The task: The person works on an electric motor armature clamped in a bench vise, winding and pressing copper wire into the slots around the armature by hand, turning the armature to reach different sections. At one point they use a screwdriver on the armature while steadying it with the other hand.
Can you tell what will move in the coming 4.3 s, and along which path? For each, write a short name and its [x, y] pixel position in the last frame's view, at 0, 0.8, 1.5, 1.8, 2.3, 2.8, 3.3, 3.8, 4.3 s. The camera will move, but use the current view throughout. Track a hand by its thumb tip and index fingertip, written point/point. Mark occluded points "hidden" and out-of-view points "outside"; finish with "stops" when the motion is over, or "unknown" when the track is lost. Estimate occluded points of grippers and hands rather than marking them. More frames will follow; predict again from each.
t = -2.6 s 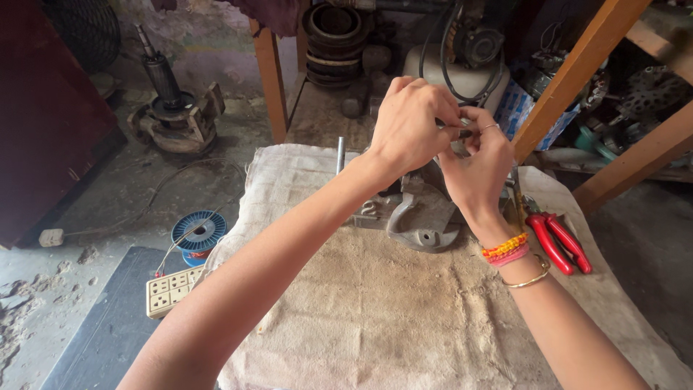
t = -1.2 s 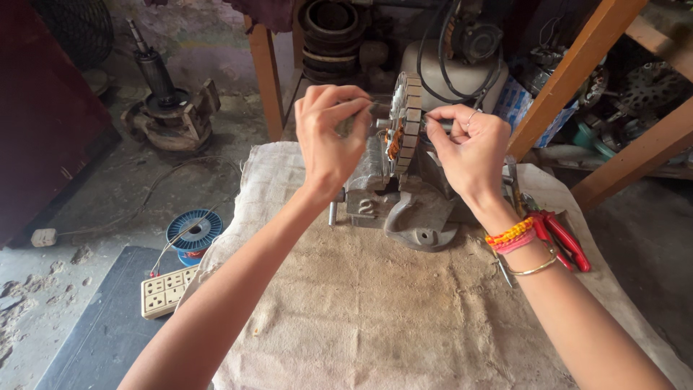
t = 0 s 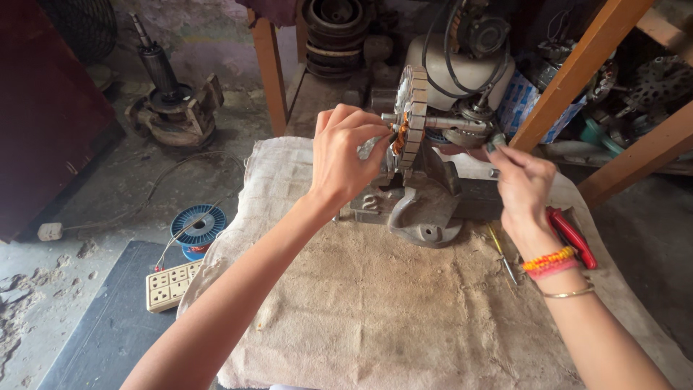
yellow-handled screwdriver: [498, 247] [498, 247] [498, 247] [498, 247] [497, 246] [496, 246] [496, 246] [553, 162] [567, 106]
thin copper wire: [439, 139] [424, 212] [424, 187] stops
left hand: [383, 140]/[385, 132] [413, 216]/[415, 208] [417, 230]/[419, 227] [417, 227]/[419, 224] [416, 226]/[417, 224] [415, 229]/[417, 228] stops
right hand: [493, 152]/[491, 144] [434, 222]/[434, 217] [432, 117]/[428, 120] [427, 116]/[426, 118] [435, 117]/[427, 118] [505, 138]/[507, 112] [494, 249]/[505, 253] [546, 199]/[539, 211] [489, 105]/[480, 105]

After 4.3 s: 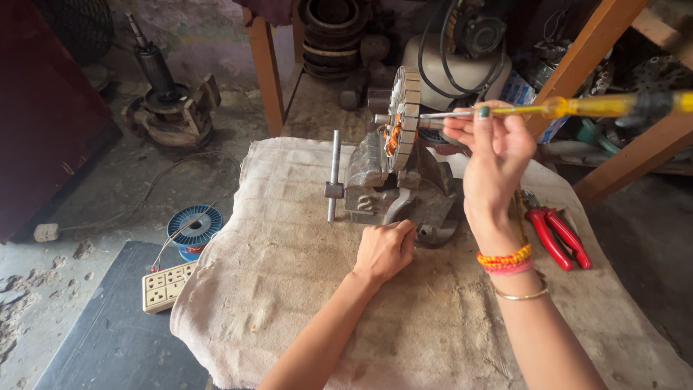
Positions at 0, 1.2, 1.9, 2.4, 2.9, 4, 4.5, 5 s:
yellow-handled screwdriver: [558, 107] [551, 107] [489, 130] [556, 101] [549, 83] [516, 223] hidden hidden
right hand: [484, 106]/[475, 106] [475, 107]/[466, 109] [463, 124]/[456, 122] [478, 108]/[470, 108] [457, 103]/[458, 98] [527, 252]/[533, 250] [443, 124]/[445, 112] [429, 118]/[412, 116]

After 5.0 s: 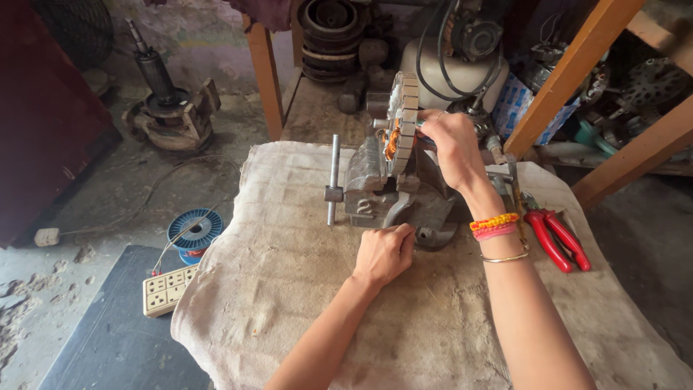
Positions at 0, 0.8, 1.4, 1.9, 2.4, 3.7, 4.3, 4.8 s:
left hand: [410, 234]/[410, 233] [410, 233]/[409, 232] [408, 233]/[408, 234] [409, 232]/[408, 233] [409, 232]/[408, 233] [403, 236]/[401, 238] [388, 208]/[380, 177] [399, 165]/[402, 126]
right hand: [427, 121]/[410, 119] [427, 127]/[403, 124] [418, 134]/[405, 122] [418, 134]/[405, 122] [419, 127]/[407, 121] [416, 130]/[403, 119] [413, 130]/[403, 117] [411, 131]/[402, 118]

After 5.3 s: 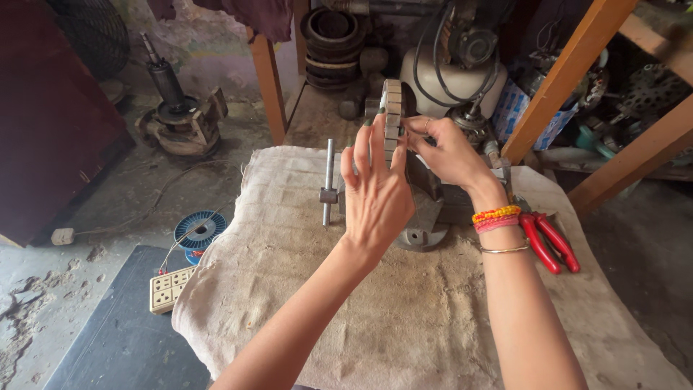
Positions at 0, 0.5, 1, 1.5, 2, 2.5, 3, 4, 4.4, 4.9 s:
thin copper wire: [415, 189] [415, 189] [415, 189] [407, 189] [400, 190] [420, 145] [428, 121] [392, 140] [371, 155] [379, 172]
left hand: [391, 181]/[396, 138] [382, 229]/[393, 184] [360, 258]/[352, 225] [359, 273]/[352, 238] [361, 197]/[358, 151] [413, 160]/[413, 119] [413, 120]/[422, 117] [359, 141]/[362, 137] [344, 160]/[348, 151] [354, 165]/[356, 156]
right hand: [404, 137]/[395, 126] [419, 122]/[401, 119] [410, 126]/[398, 112] [406, 155]/[401, 130] [406, 191]/[405, 173] [433, 147]/[426, 146] [450, 124]/[445, 101] [417, 149]/[417, 145] [409, 193]/[406, 189] [399, 195]/[405, 182]

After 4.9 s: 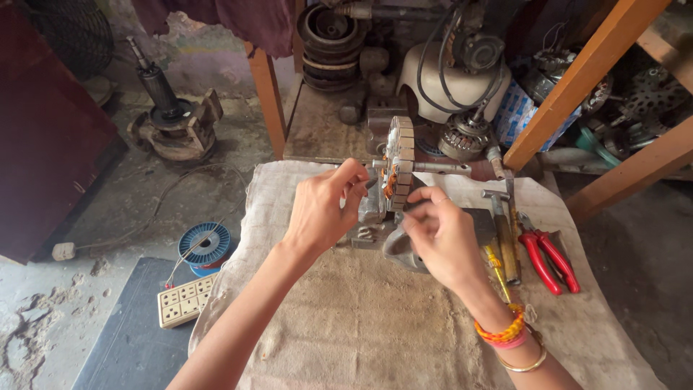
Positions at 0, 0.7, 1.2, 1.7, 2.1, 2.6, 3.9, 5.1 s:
thin copper wire: [384, 193] [414, 174] [440, 184] [470, 165] [443, 155] [406, 156] [392, 178] [443, 176]
left hand: [359, 186]/[361, 177] [374, 185]/[380, 174] [393, 180]/[391, 161] [457, 155]/[465, 150] [442, 143]/[447, 145] [374, 151]/[380, 156] [353, 176]/[359, 172] [374, 180]/[383, 156]
right hand: [404, 215]/[409, 200] [455, 187]/[442, 173] [496, 195]/[478, 187] [475, 217]/[471, 193] [431, 192]/[427, 158] [439, 195]/[422, 164] [436, 204]/[426, 190] [499, 192]/[486, 183]

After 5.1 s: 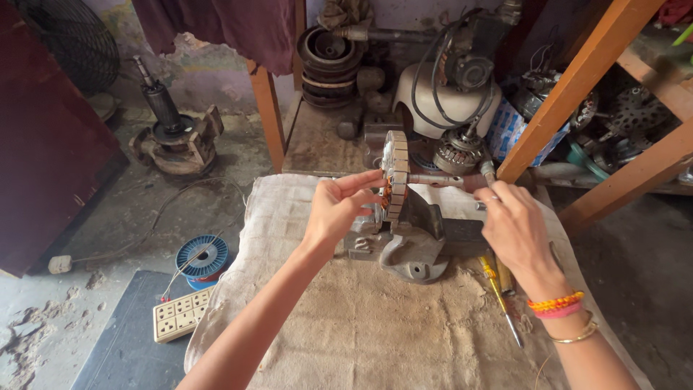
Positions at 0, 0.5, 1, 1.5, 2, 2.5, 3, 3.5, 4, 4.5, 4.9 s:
thin copper wire: [439, 188] [473, 186] [448, 175] [415, 164] [394, 168] [391, 181] [421, 187] [455, 187] [460, 174] [428, 161] [401, 166]
left hand: [370, 192]/[379, 169] [435, 196]/[438, 183] [439, 163]/[453, 158] [398, 155]/[398, 159] [356, 166]/[362, 166] [355, 181]/[355, 180] [369, 191]/[377, 181] [416, 205]/[418, 177] [432, 160]/[442, 165] [418, 153]/[422, 151] [368, 164]/[374, 158]
right hand: [492, 204]/[480, 195] [523, 198]/[511, 190] [430, 198]/[438, 175] [422, 176]/[419, 169] [415, 178]/[416, 164] [429, 203]/[420, 185] [457, 192]/[450, 187] [495, 198]/[489, 194] [476, 193]/[486, 169] [421, 177]/[421, 172] [413, 176]/[411, 169]

